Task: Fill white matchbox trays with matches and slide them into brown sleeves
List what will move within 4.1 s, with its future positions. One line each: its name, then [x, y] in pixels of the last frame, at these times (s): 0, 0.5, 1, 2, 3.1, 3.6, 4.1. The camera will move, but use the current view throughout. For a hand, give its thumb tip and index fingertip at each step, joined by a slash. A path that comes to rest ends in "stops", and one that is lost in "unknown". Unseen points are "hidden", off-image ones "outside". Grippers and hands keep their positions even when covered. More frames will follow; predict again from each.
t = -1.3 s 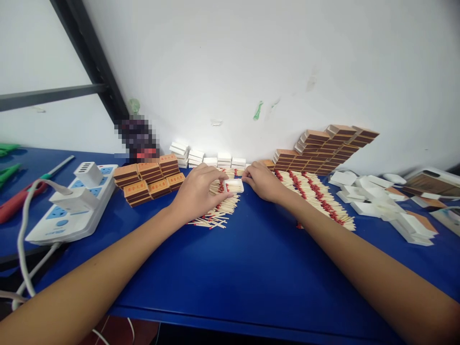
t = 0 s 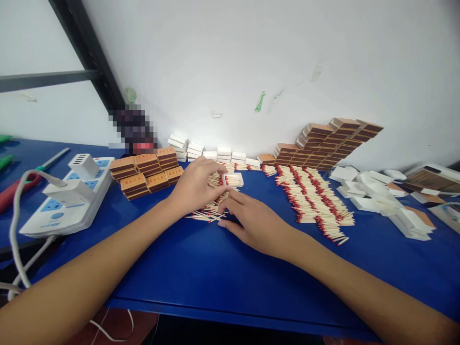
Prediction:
white matchbox tray: [232, 179] [233, 180] [233, 179] [241, 188] [235, 180] [234, 181] [241, 187]
left hand: [228, 186]/[227, 175] [230, 187]/[228, 175] [232, 187]/[228, 176] [241, 199]/[237, 185] [234, 187]/[228, 177] [232, 189]/[229, 178] [240, 198]/[237, 184]
right hand: [223, 221]/[222, 217] [223, 220]/[224, 220] [221, 220]/[222, 222] [248, 186]/[248, 188] [225, 219]/[226, 219] [238, 207]/[238, 211] [250, 186]/[251, 188]

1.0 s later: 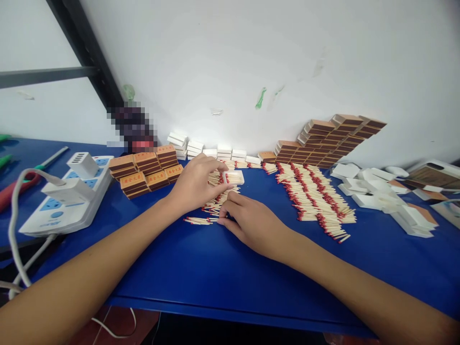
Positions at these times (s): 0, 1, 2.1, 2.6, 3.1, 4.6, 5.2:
white matchbox tray: [233, 177] [241, 186] [235, 178] [234, 179] [241, 185] [235, 179] [233, 181]
small bunch of matches: hidden hidden hidden hidden hidden [218, 212] [240, 199]
left hand: [233, 186]/[228, 174] [241, 197]/[237, 183] [234, 185]/[228, 175] [232, 187]/[229, 176] [241, 196]/[237, 182] [235, 187]/[230, 175] [233, 189]/[229, 176]
right hand: [221, 218]/[223, 220] [248, 184]/[248, 186] [226, 217]/[226, 217] [238, 206]/[239, 209] [251, 183]/[251, 186] [229, 211]/[228, 213] [250, 196]/[252, 202]

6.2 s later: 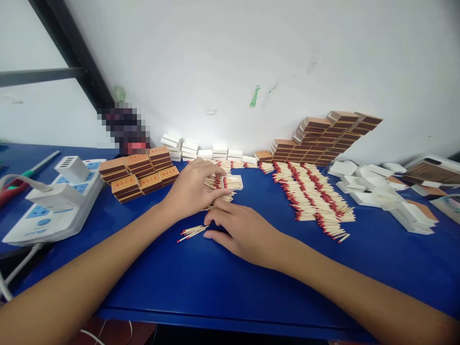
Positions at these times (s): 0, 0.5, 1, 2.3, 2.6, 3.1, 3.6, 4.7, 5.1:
white matchbox tray: [232, 182] [230, 180] [231, 186] [229, 179] [227, 178] [236, 189] [239, 189] [231, 180] [229, 177]
small bunch of matches: [197, 230] [213, 227] [238, 185] hidden hidden hidden hidden hidden hidden
left hand: [230, 191]/[226, 178] [229, 189]/[224, 177] [231, 196]/[227, 181] [228, 188]/[223, 177] [226, 187]/[222, 176] [235, 197]/[232, 185] [237, 200]/[233, 184] [228, 188]/[225, 178] [227, 186]/[223, 173]
right hand: [207, 233]/[208, 228] [223, 223]/[226, 225] [251, 181]/[254, 187] [193, 237]/[195, 233] [205, 231]/[209, 230] [246, 180]/[247, 183] [249, 179]/[249, 178] [228, 202]/[222, 201] [199, 232]/[205, 232]

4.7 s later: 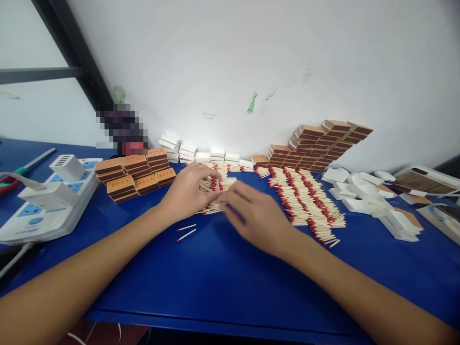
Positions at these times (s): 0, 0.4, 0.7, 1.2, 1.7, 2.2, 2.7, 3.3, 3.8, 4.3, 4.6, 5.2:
white matchbox tray: [226, 183] [225, 180] [223, 181] [224, 183] [227, 187] [224, 181] [223, 180] [224, 181] [227, 185] [234, 192] [226, 181] [224, 181]
red-tipped match: [186, 235] [187, 237] [214, 216] [225, 236] [229, 187] hidden hidden hidden hidden hidden hidden hidden
left hand: [223, 191]/[221, 181] [223, 189]/[219, 176] [221, 189]/[217, 178] [224, 190]/[218, 180] [227, 194]/[223, 183] [222, 189]/[218, 178] [221, 189]/[218, 178] [222, 189]/[218, 178] [224, 194]/[221, 182] [232, 202]/[228, 187] [227, 191]/[221, 178] [222, 189]/[218, 178]
right hand: [223, 206]/[218, 204] [194, 234]/[199, 235] [221, 205]/[222, 209] [229, 236]/[233, 231] [236, 189]/[227, 190] [215, 217]/[215, 221] [220, 216]/[214, 218] [218, 220]/[217, 223] [235, 194]/[234, 198] [241, 186]/[238, 186] [236, 191]/[233, 194] [223, 217]/[224, 218]

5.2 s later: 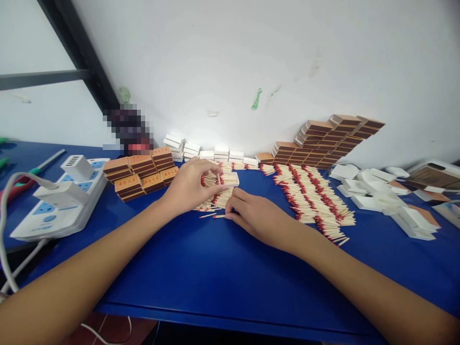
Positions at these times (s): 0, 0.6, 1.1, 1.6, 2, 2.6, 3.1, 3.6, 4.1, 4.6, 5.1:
white matchbox tray: [229, 179] [233, 185] [229, 178] [228, 177] [228, 177] [228, 178] [228, 180] [228, 179] [228, 179] [228, 180] [235, 186]
pair of red-tipped matches: [208, 216] [208, 216] [208, 216] [206, 217] [206, 217] [207, 217] [213, 231] [214, 229] [213, 230] [215, 227] [235, 188]
left hand: [227, 187]/[223, 176] [231, 194]/[227, 182] [228, 186]/[224, 175] [224, 184]/[221, 173] [219, 182]/[222, 173] [224, 184]/[221, 173] [226, 187]/[222, 176] [226, 187]/[222, 176] [227, 187]/[222, 177] [227, 187]/[223, 176] [235, 197]/[230, 182]
right hand: [228, 214]/[230, 216] [242, 188]/[245, 190] [232, 199]/[231, 199] [214, 215]/[214, 214] [212, 214]/[211, 214] [216, 215]/[215, 218] [220, 227]/[222, 218] [224, 227]/[223, 222] [226, 220]/[226, 228] [225, 221]/[226, 226] [244, 187]/[242, 188]

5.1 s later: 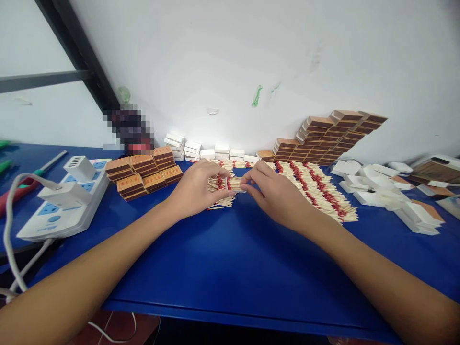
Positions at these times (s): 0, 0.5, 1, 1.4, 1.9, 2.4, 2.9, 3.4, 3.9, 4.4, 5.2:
white matchbox tray: [236, 184] [229, 174] [228, 175] [229, 175] [229, 176] [229, 177] [229, 178] [233, 181] [228, 175] stops
left hand: [236, 194]/[231, 180] [226, 182]/[222, 171] [228, 184]/[222, 171] [227, 184]/[222, 172] [227, 184]/[223, 173] [227, 184]/[223, 173] [228, 185]/[224, 173] [234, 190]/[229, 179] [227, 183]/[221, 171] stops
right hand: [246, 184]/[243, 186] [231, 206]/[228, 209] [239, 207]/[243, 210] [234, 209]/[237, 212] [230, 207]/[228, 209] [232, 206]/[230, 210] [237, 201]/[236, 205] [244, 183]/[241, 187] [239, 203]/[240, 208] [231, 203]/[230, 207] [232, 205]/[232, 208]

